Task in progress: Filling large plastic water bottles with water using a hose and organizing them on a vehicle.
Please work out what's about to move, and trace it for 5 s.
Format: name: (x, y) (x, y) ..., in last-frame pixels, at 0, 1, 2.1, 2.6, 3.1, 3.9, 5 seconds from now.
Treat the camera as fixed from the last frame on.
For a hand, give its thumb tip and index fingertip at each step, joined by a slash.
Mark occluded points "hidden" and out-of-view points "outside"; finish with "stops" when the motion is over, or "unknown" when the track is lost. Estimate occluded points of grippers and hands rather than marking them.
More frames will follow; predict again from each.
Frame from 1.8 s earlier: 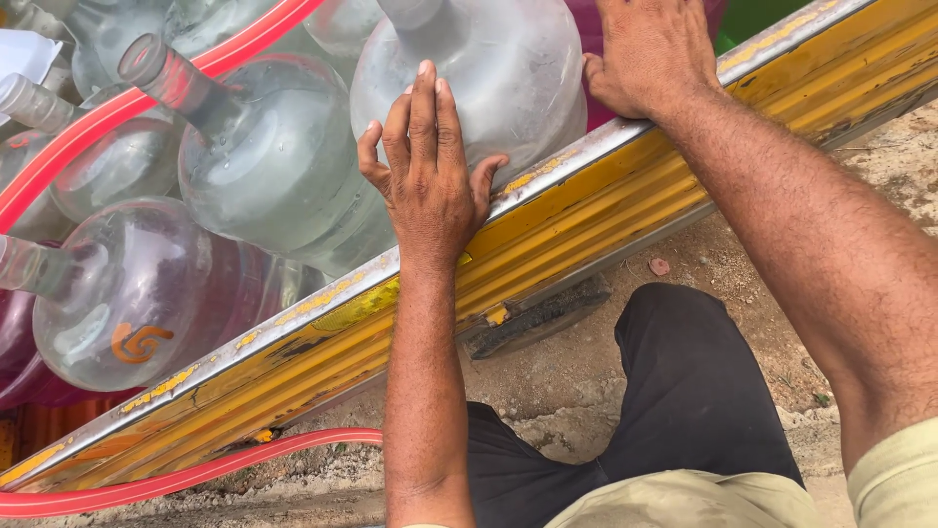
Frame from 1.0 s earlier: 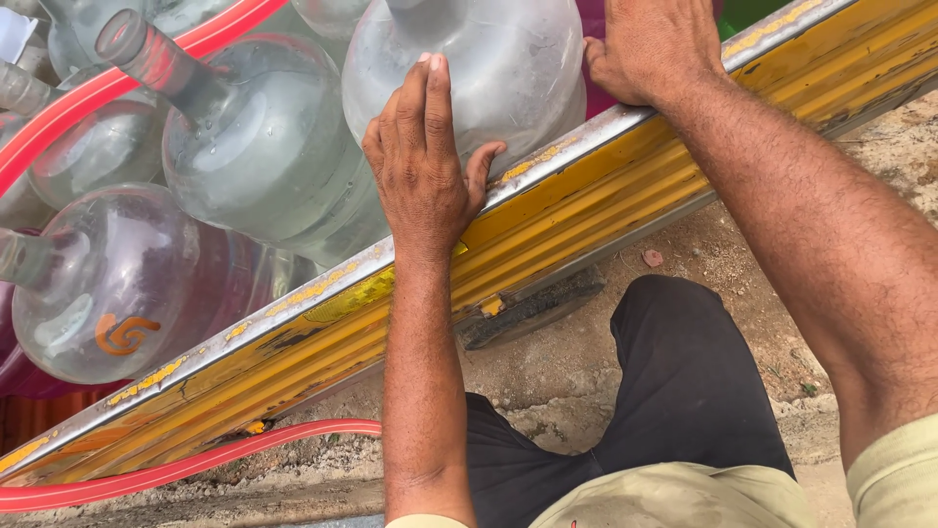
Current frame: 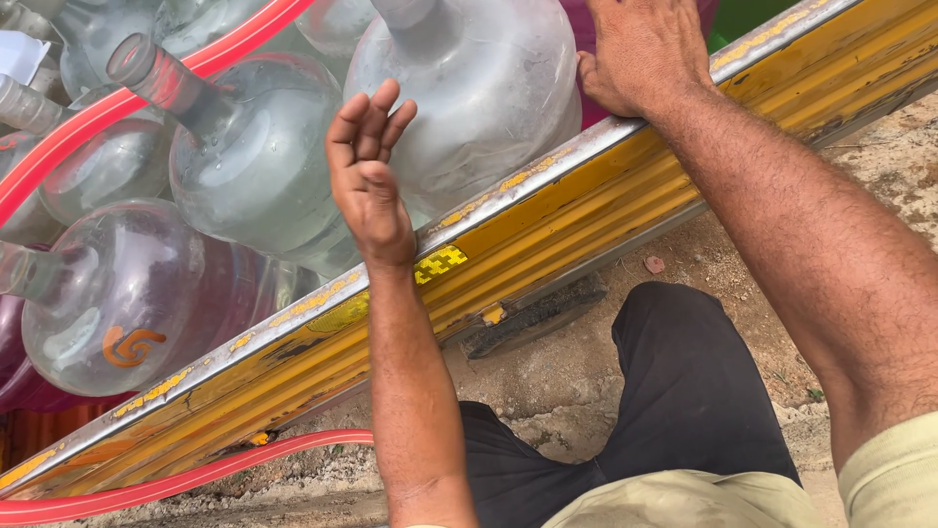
left hand: (418, 169)/(380, 94) (283, 186)/(351, 173) (342, 172)/(370, 191) (293, 194)/(357, 190) (381, 157)/(378, 192) (387, 145)/(381, 140) (417, 173)/(438, 142)
right hand: (581, 58)/(599, 5) (583, 56)/(622, 52) unknown

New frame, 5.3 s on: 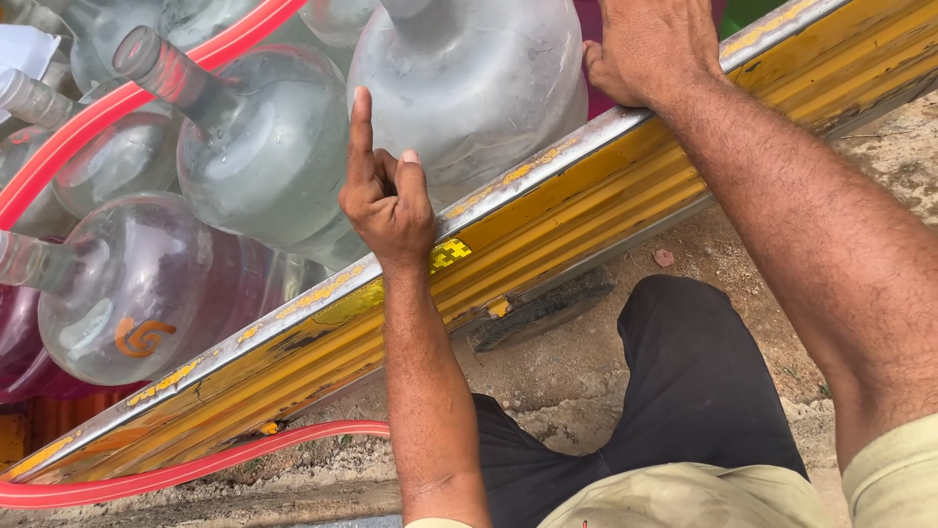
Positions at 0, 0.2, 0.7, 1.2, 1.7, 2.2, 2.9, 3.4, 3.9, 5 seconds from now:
left hand: (410, 162)/(382, 101) (418, 169)/(397, 112) (436, 156)/(441, 129) (431, 152)/(434, 129) (428, 152)/(432, 132) stops
right hand: (587, 53)/(615, 13) (583, 54)/outside (583, 55)/(601, 1) (580, 54)/(618, 28) (578, 50)/(617, 22) (580, 51)/(620, 42) (582, 52)/(623, 47) (582, 51)/(623, 50) (580, 51)/(621, 48) (574, 55)/(610, 33)

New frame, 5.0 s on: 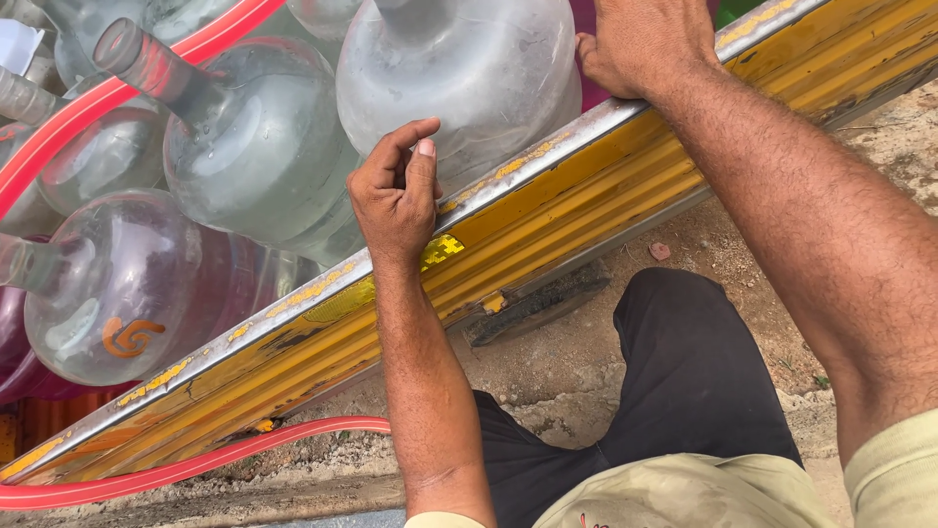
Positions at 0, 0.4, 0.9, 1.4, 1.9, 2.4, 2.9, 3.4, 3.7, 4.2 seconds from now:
left hand: (427, 142)/(433, 125) (418, 142)/(432, 130) (446, 192)/(469, 190) (398, 134)/(407, 113) (407, 138)/(410, 113) (404, 134)/(407, 113) (402, 138)/(406, 120) (398, 140)/(400, 129) (395, 140)/(399, 133) (399, 149)/(400, 133)
right hand: (579, 44)/(616, 22) (574, 43)/(612, 27) (565, 53)/outside (574, 48)/outside (570, 47)/outside (572, 45)/outside (569, 42)/outside stops

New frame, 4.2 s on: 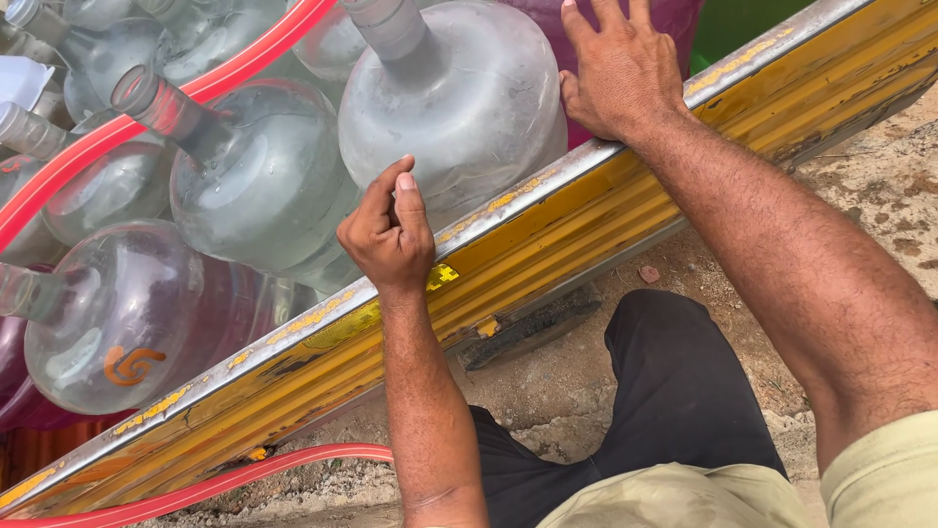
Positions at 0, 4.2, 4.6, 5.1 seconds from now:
red water hose: (100, 142) (179, 32) outside (176, 35)
left hand: (406, 179)/(408, 164) outside outside unknown
right hand: (564, 81)/(574, 10) (582, 120)/(575, 32) (579, 128)/(545, 58) (571, 118)/(539, 43)

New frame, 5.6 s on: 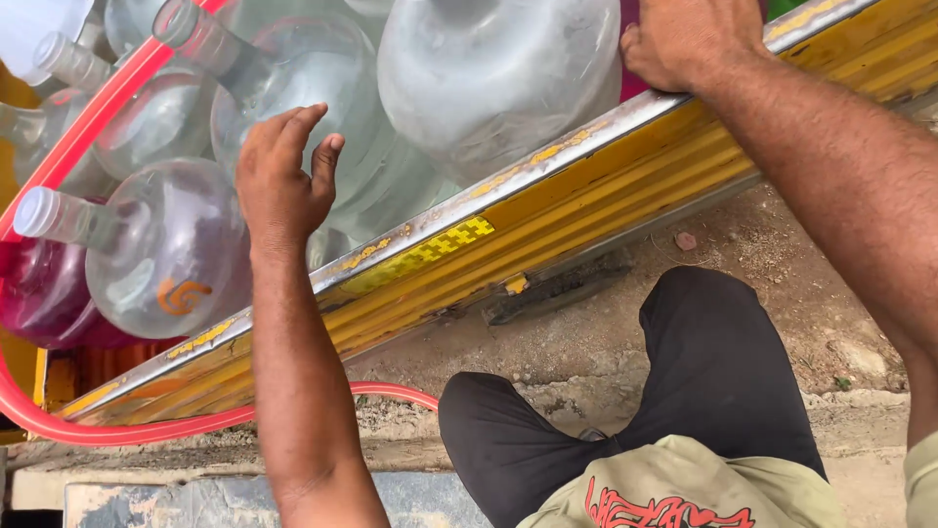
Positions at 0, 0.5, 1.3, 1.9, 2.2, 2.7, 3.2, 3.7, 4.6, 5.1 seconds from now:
left hand: (341, 138)/(321, 108) (327, 172)/(328, 170) (342, 179)/(344, 175) (346, 177)/(347, 173) (345, 177)/(346, 173) (342, 177)/(343, 173) (346, 177)/(347, 172) stops
right hand: (629, 37)/(662, 24) (634, 48)/(646, 4) (634, 48)/(649, 10) (635, 46)/(654, 2) (631, 52)/(658, 11) (631, 42)/(656, 3) (637, 47)/(659, 7) (631, 44)/(655, 3) (633, 39)/outside (634, 40)/(661, 11)

